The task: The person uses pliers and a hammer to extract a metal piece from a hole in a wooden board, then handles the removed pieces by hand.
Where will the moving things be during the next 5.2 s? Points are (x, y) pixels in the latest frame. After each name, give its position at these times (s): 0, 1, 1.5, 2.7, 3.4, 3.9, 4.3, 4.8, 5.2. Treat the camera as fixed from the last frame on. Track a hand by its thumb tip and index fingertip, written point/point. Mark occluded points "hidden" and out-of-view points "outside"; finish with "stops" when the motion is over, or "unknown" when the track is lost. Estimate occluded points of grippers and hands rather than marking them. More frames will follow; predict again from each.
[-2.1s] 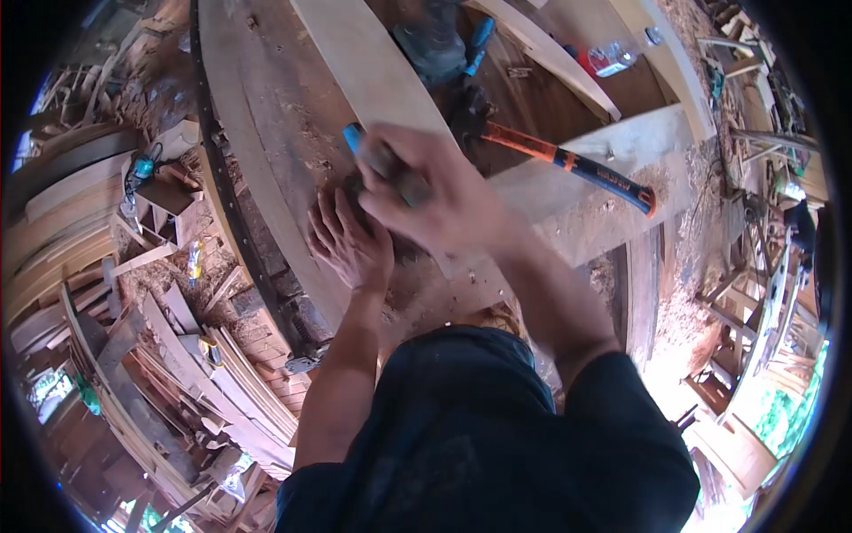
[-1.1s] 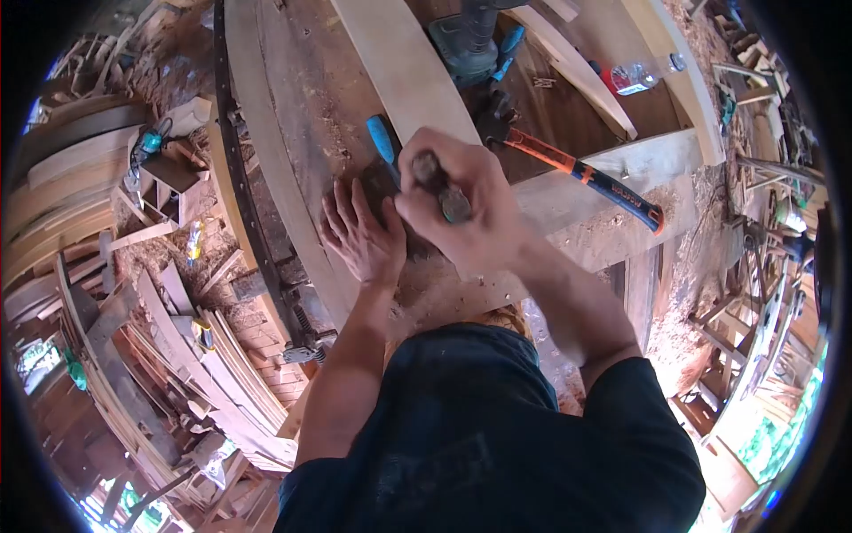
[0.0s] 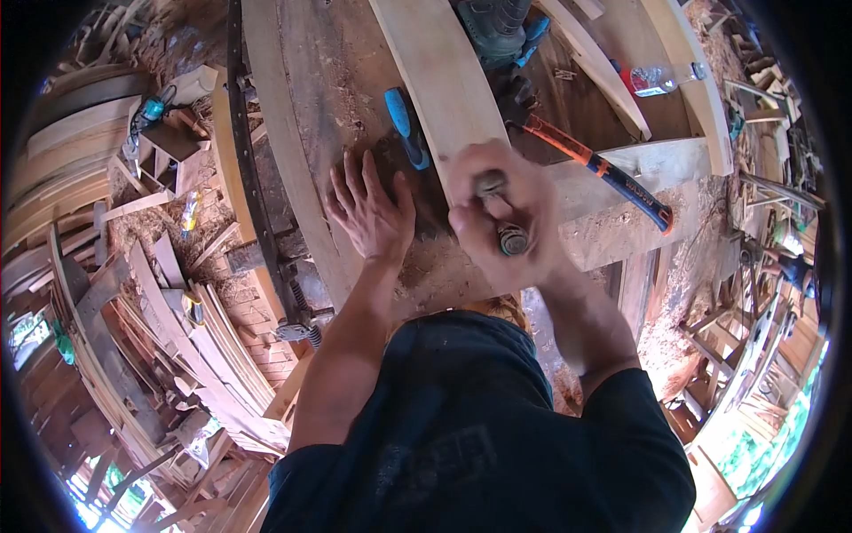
metal pliers with dark green handles: (501, 213) (481, 235) (495, 202) (495, 198) (510, 213) (476, 205) (463, 200) (462, 176) (446, 169)
left hand: (399, 177)/(364, 154) (397, 177)/(362, 155) (407, 188)/(372, 153) (529, 175)/(511, 173) (529, 175)/(514, 180) (501, 165)/(484, 170) (493, 161)/(477, 163) (491, 150)/(478, 150) (482, 126)/(470, 154)
right hand: (459, 206)/(465, 189) (475, 209)/(484, 201) (449, 186)/(473, 175) (611, 146)/(621, 141) (613, 142)/(623, 139) (615, 143)/(621, 141) (615, 142)/(623, 141) (612, 142)/(620, 141) (610, 143)/(615, 137)

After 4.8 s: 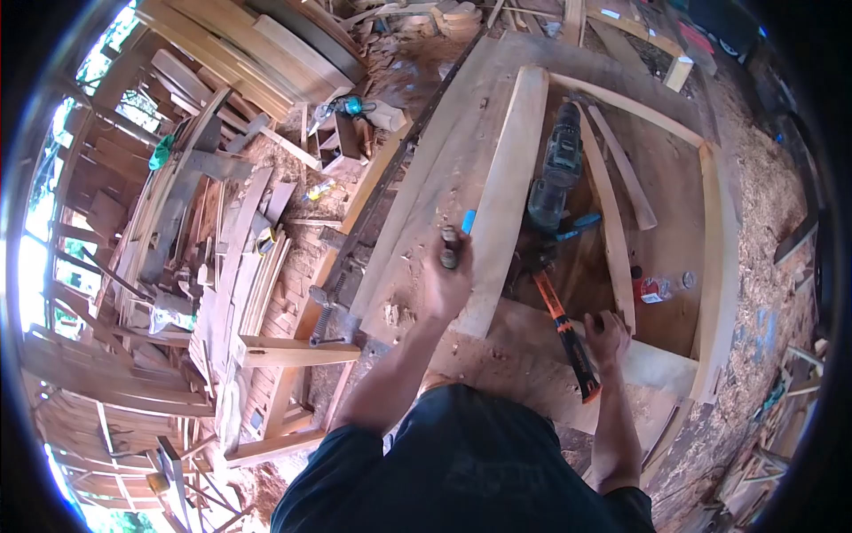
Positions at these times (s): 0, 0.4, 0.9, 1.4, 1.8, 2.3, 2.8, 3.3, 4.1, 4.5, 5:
metal pliers with dark green handles: (450, 249) (445, 241) (451, 259) (459, 238) (463, 226) (461, 214) (476, 210) (449, 231) (422, 244) (448, 235) (465, 269)
left hand: (472, 248)/(463, 242) (469, 231)/(460, 243) (479, 233)/(469, 236) (486, 213)/(477, 225) (486, 192)/(479, 211) (478, 189)/(476, 207) (496, 186)/(490, 203) (443, 183)/(440, 195) (385, 196)/(392, 208) (449, 212)/(460, 196) (475, 285)/(496, 238)
right hand: (589, 317)/(599, 321) (589, 319)/(598, 319) (590, 318)/(599, 322) (588, 318)/(596, 324) (589, 315)/(600, 319) (591, 311)/(602, 317) (589, 314)/(601, 320) (591, 309)/(604, 317) (591, 308)/(603, 317) (623, 300)/(622, 299) (485, 278)/(498, 260)

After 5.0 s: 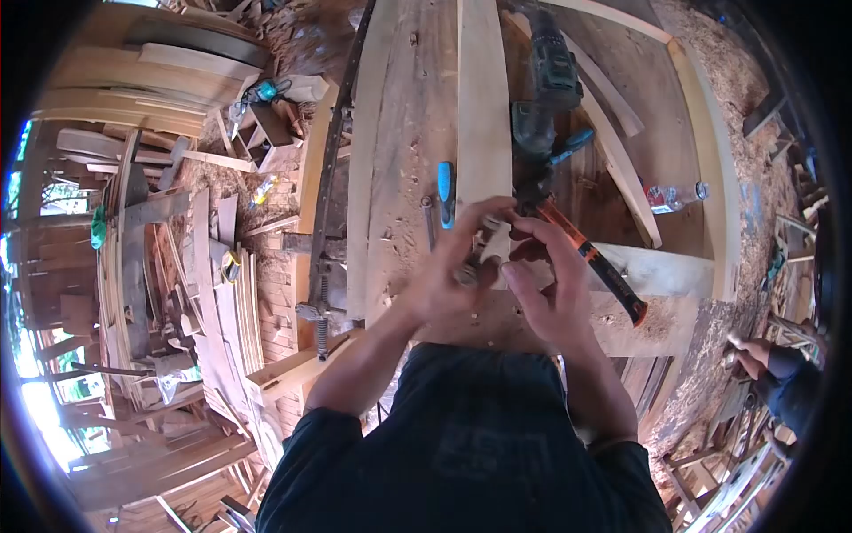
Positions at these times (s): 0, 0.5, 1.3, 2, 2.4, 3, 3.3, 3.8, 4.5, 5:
metal pliers with dark green handles: (479, 253) (489, 310) (466, 286) (471, 291) (469, 293) (469, 291) (469, 285) (470, 279) (470, 282) (475, 287)
left hand: (497, 269)/(506, 204) (493, 352)/(522, 318) (503, 93)/(476, 58) (508, 72)/(472, 46) (511, 68)/(467, 35) (511, 72)/(472, 41) (513, 71)/(471, 39) (509, 68)/(467, 35) stops
right hand: (512, 263)/(522, 236) (499, 368)/(493, 336) (447, 321)/(455, 335) (450, 326)/(463, 325) (444, 322)/(461, 326) (440, 327)/(452, 331) (442, 320)/(452, 328) (441, 314)/(440, 318) (441, 314)/(448, 317) (451, 322)/(448, 319)

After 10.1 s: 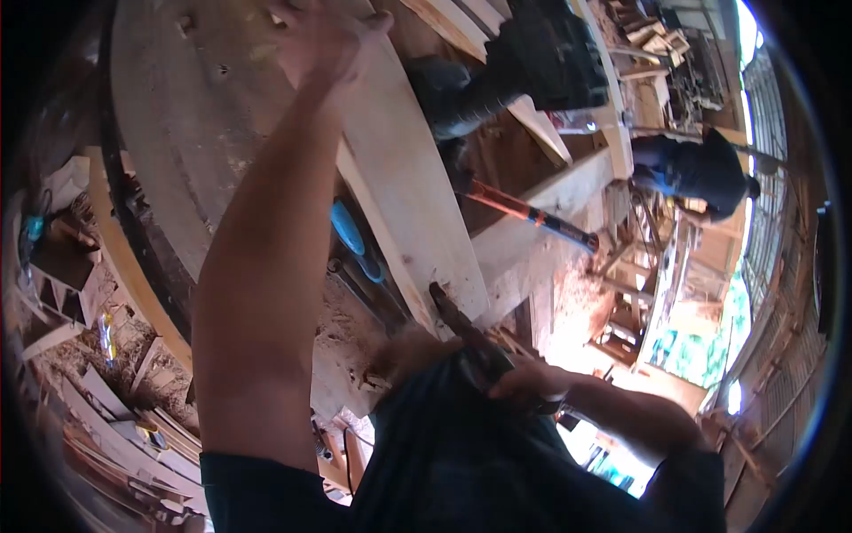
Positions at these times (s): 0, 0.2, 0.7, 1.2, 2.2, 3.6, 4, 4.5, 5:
metal pliers with dark green handles: (474, 337) (486, 338) (513, 355) (512, 362) (510, 380) (512, 350) (520, 340) (506, 382) (499, 352)
left hand: (372, 15)/outside (374, 44)/outside (516, 369)/(521, 335) (512, 340)/(496, 313) (515, 343)/(498, 315) (526, 333)/(506, 311) (532, 338)/(514, 315) (535, 337)/(515, 318) (539, 305)/(517, 294)
right hand: (488, 386)/(487, 388) (492, 385)/(498, 389) (528, 394)/(521, 363) (503, 424)/(529, 402) (535, 386)/(552, 377) (528, 385)/(554, 370) (521, 382)/(548, 370) (517, 392)/(542, 389) (535, 395)/(603, 328)

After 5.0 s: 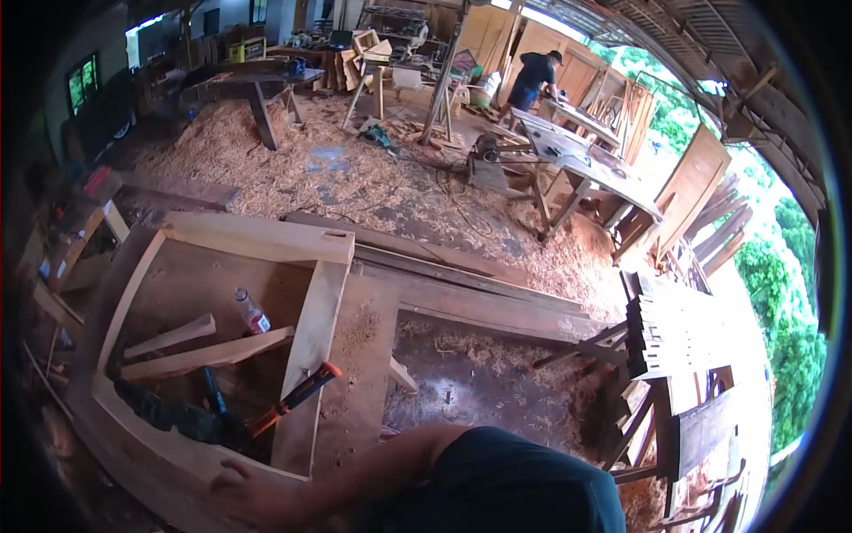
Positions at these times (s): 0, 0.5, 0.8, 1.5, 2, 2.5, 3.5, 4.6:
metal pliers with dark green handles: (250, 516) (258, 504) (248, 506) (237, 511) (236, 504) (238, 506) (241, 511) (245, 512)
left hand: (256, 481)/(246, 484) (244, 491)/(239, 490) (238, 499)/(234, 503) (241, 494)/(234, 499) (247, 495)/(232, 497) (239, 501)/(223, 501) (247, 506)/(219, 500) (242, 496)/(230, 499)
right hand: (241, 529)/(206, 493) (287, 323)/(292, 292) (298, 341)/(293, 317) stops

